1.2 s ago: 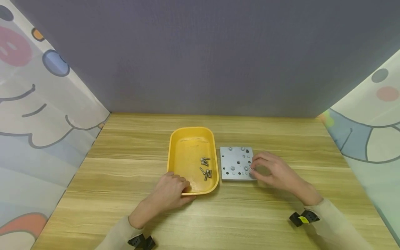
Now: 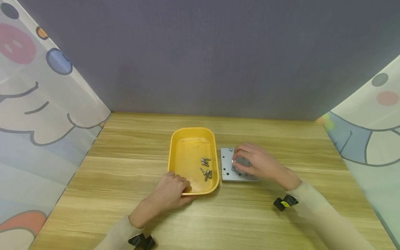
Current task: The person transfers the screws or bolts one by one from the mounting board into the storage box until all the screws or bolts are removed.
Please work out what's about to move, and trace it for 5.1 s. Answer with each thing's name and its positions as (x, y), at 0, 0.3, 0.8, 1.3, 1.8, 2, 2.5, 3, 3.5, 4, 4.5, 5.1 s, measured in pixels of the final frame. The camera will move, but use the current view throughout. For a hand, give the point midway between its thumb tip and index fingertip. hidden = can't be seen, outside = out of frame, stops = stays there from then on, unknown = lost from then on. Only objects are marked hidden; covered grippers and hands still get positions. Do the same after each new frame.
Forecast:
silver bolt: (233, 161) (229, 161) (222, 159) (216, 158) (214, 159) (211, 160) (206, 163) hidden hidden hidden (207, 152) (207, 152)
right hand: (234, 166) (229, 165) (221, 163) (215, 161) (212, 164) (210, 164) (206, 168) (205, 170) (205, 172) (205, 173) (205, 172) (210, 171)

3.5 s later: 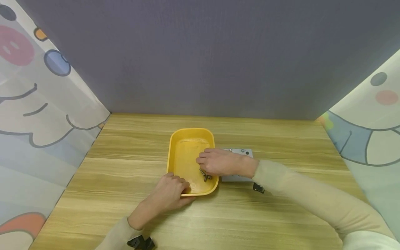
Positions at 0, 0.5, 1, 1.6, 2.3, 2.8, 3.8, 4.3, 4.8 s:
right hand: (205, 173) (204, 174) (204, 173) (209, 171) (217, 165) (225, 163) (237, 157) (244, 159) (245, 160)

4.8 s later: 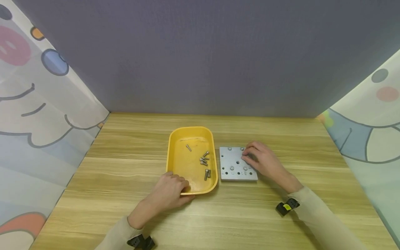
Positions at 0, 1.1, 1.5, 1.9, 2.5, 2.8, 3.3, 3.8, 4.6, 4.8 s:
small silver screw: (242, 155) (243, 154) (241, 151) (235, 150) (226, 149) (222, 149) (217, 149) (212, 151) (203, 158) hidden
right hand: (245, 159) (245, 156) (243, 155) (237, 152) (228, 151) (223, 151) (218, 151) (212, 153) (204, 163) (202, 164)

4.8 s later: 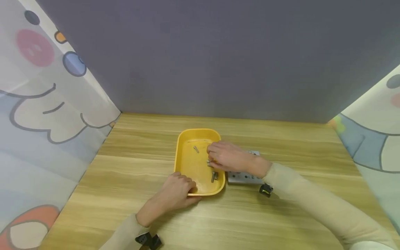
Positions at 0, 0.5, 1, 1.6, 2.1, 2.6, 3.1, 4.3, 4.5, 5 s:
right hand: (209, 165) (208, 170) (208, 173) (208, 171) (211, 164) (222, 159) (235, 156) (253, 157) stops

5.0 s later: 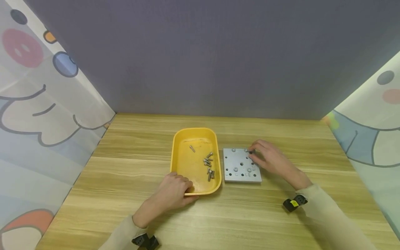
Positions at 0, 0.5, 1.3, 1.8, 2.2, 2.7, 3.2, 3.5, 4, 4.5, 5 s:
small black screw: (251, 152) (251, 152) (251, 152) (251, 151) (251, 150) (250, 150) (248, 148) (245, 147) (239, 146) (232, 145) (224, 145)
right hand: (252, 156) (252, 155) (253, 155) (253, 155) (254, 154) (253, 153) (251, 151) (248, 150) (241, 149) (233, 147) (224, 147)

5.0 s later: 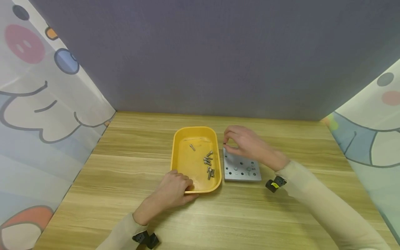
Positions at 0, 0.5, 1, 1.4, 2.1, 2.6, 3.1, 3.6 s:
small black screw: (224, 144) (218, 146) (211, 151) hidden hidden hidden hidden hidden
right hand: (225, 146) (217, 150) (211, 153) (207, 160) (202, 165) (200, 168) (196, 170) (195, 170)

